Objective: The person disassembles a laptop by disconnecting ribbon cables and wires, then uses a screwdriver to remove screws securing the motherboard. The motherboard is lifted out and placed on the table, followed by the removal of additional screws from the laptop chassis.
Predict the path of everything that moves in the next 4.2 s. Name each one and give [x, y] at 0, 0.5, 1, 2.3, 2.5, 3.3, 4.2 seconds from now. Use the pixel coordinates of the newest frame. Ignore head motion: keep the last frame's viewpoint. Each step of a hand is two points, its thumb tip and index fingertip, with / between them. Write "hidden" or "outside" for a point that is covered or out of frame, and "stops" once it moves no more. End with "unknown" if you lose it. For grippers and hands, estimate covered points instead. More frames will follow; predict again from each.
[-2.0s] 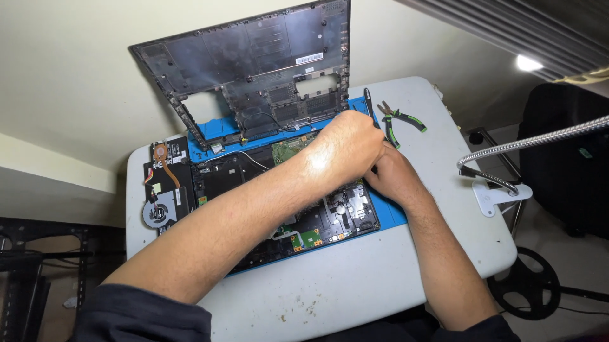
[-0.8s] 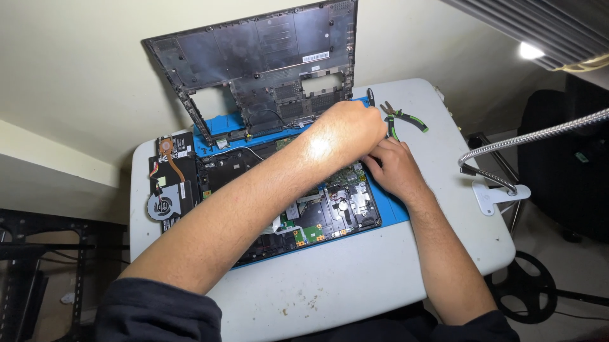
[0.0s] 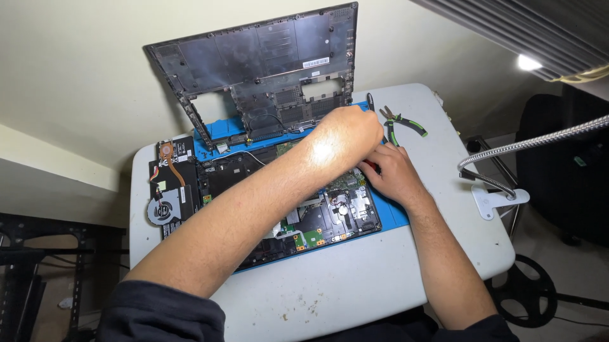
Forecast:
thin black screwdriver with blue cap: hidden hidden hidden [289, 199] [291, 201] [287, 181] [333, 235]
left hand: [361, 133]/[357, 138] [368, 134]/[366, 139] [366, 134]/[361, 141] [272, 200]/[273, 211] [277, 201]/[277, 212] [297, 212]/[280, 211] [319, 249]/[300, 241]
right hand: [360, 164]/[359, 164] [360, 164]/[360, 164] [365, 163]/[365, 165] [322, 190]/[317, 192] [315, 193]/[313, 194] [338, 188]/[334, 166] [350, 190]/[345, 174]

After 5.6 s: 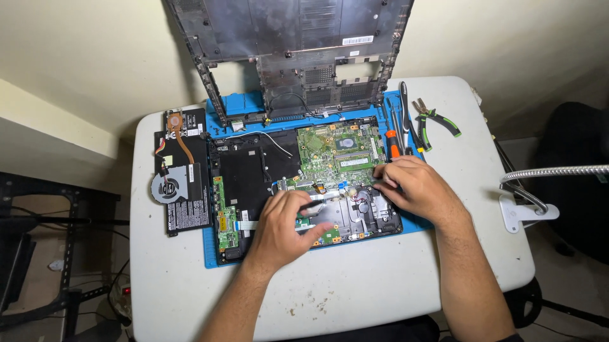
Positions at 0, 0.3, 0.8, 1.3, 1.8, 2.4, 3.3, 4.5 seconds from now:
green laptop motherboard: [338, 155] [339, 153] [339, 157] [339, 154] [342, 153] [338, 153] [325, 147] [325, 183]
thin black screwdriver with blue cap: [328, 198] [297, 156] [305, 164] [306, 161] [309, 165] [305, 164] hidden [241, 177]
left hand: [332, 227]/[307, 217] [287, 187]/[278, 189] [293, 198]/[282, 191] [293, 196]/[283, 191] [293, 196]/[286, 194] [294, 194]/[286, 194] [282, 197]/[267, 202] [279, 221]/[257, 219]
right hand: [376, 187]/[393, 190] [377, 187]/[393, 186] [396, 167]/[396, 159] [397, 166]/[398, 158] [382, 187]/[384, 169] [373, 185]/[372, 178] [369, 184]/[367, 176] [378, 163]/[364, 149]

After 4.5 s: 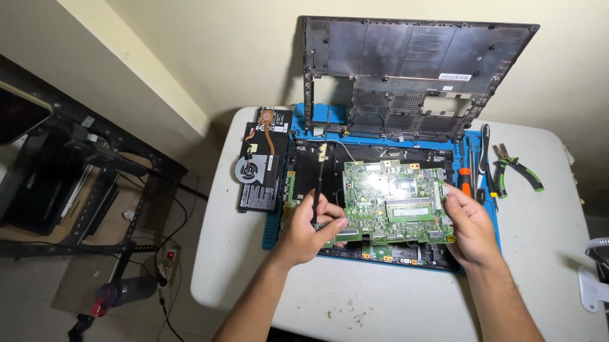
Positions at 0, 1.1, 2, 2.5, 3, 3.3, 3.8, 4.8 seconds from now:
green laptop motherboard: [393, 201] [247, 159] [256, 164] stops
thin black screwdriver with blue cap: [320, 176] [198, 194] [231, 181] [241, 179] [280, 179] [310, 197] [239, 241] [247, 249]
left hand: [344, 224]/[324, 217] [244, 194]/[237, 202] [265, 199]/[254, 206] [267, 199]/[257, 205] [266, 206]/[266, 215] [285, 216]/[288, 204] [205, 200]/[221, 219] [266, 218]/[266, 219]
right hand: [449, 196]/[435, 180] [455, 204]/[436, 189] [448, 205]/[437, 190] [449, 204]/[439, 189] [436, 204]/[438, 190] [443, 200]/[444, 191] [380, 224]/[379, 211] [322, 228]/[322, 220]

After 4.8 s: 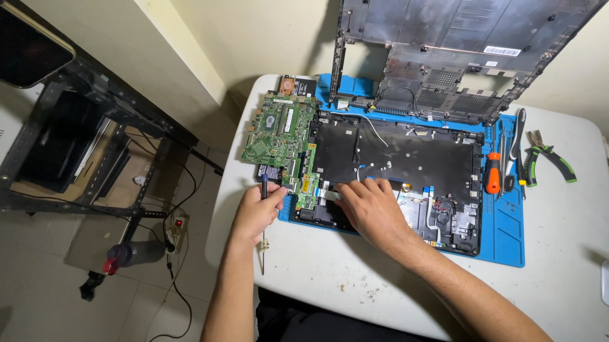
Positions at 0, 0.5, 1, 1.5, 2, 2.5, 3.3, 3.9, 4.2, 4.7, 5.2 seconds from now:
thin black screwdriver with blue cap: [264, 219] [247, 233] [260, 192] [268, 194] [267, 193] [261, 202] [240, 190] [245, 191] [248, 189] [259, 190] [318, 203]
narrow green circuit board with ribbon cable: [307, 180] [307, 180] [307, 180] [307, 180] [306, 178] [319, 165] [279, 140] stops
left hand: [285, 189]/[284, 190] [263, 192]/[269, 201] [226, 180]/[272, 187] [270, 191]/[283, 195] [270, 191]/[282, 196] [276, 192]/[280, 191] [260, 203]/[258, 197] [265, 204]/[264, 197] [267, 203]/[268, 197] [269, 207]/[275, 200] [332, 222]/[330, 217]
right hand: [341, 202]/[342, 194] [340, 205]/[338, 191] [320, 199]/[323, 174] [316, 196]/[319, 173] [315, 177]/[318, 172] [332, 167]/[333, 164] [287, 149]/[292, 152] [290, 147]/[297, 154] [288, 149]/[293, 155] [359, 192]/[366, 186] [476, 191]/[484, 185]

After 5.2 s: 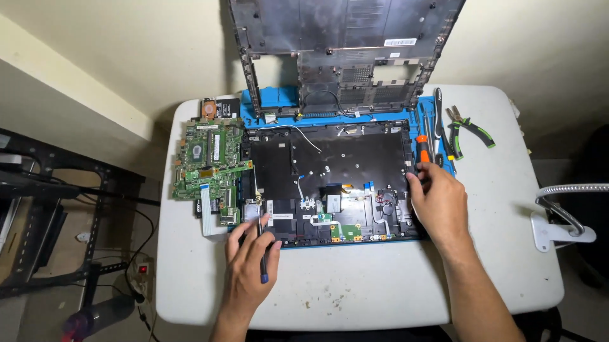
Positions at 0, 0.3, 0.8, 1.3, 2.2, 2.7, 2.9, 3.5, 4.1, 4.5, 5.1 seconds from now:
thin black screwdriver with blue cap: [260, 228] [260, 229] [250, 236] [247, 236] [251, 236] [252, 236] [256, 235] [258, 239] [254, 237] [253, 235] [265, 236]
left hand: [278, 244]/[274, 239] [278, 246]/[275, 245] [273, 249]/[267, 252] [272, 253]/[264, 253] [274, 254]/[266, 254] [274, 255]/[266, 255] [276, 255]/[267, 255] [278, 259]/[267, 260] [275, 258]/[266, 258] [273, 263]/[264, 259] [282, 251]/[277, 250]
right hand: [411, 176]/[417, 168] [415, 175]/[416, 169] [420, 177]/[419, 172] [421, 176]/[420, 172] [423, 176]/[417, 181] [429, 182]/[425, 198] [430, 183]/[421, 196] [427, 184]/[425, 188] [424, 185]/[430, 169] [429, 186]/[426, 179] [413, 191]/[412, 183]

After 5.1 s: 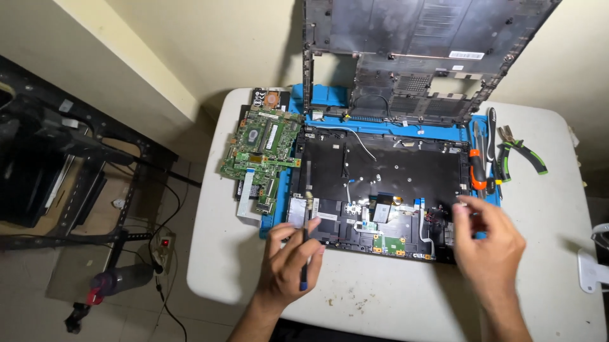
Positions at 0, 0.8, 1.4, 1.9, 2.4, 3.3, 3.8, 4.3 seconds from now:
thin black screwdriver with blue cap: [307, 228] [361, 199] [377, 193] [378, 192] [370, 198] [318, 212] [299, 212] [302, 216]
flat black laptop battery: [270, 101] [270, 101] [270, 100] [267, 100] [266, 102] [283, 99] stops
cooling fan with copper heat pipe: [272, 99] [272, 99] [269, 100] [270, 100] [270, 101] [287, 99] stops
left hand: [322, 245]/[318, 243] [305, 212]/[278, 178] [285, 177]/[240, 138] [278, 176]/[231, 147] [284, 177]/[234, 147] [315, 232]/[308, 228] [290, 215]/[282, 212] [293, 218]/[284, 215]
right hand: [461, 207]/[460, 199] [357, 236]/[349, 228] [369, 230]/[362, 219] [370, 230]/[364, 218] [364, 232]/[356, 224] [425, 211]/[424, 201] [457, 215]/[461, 196] [435, 239]/[442, 222]

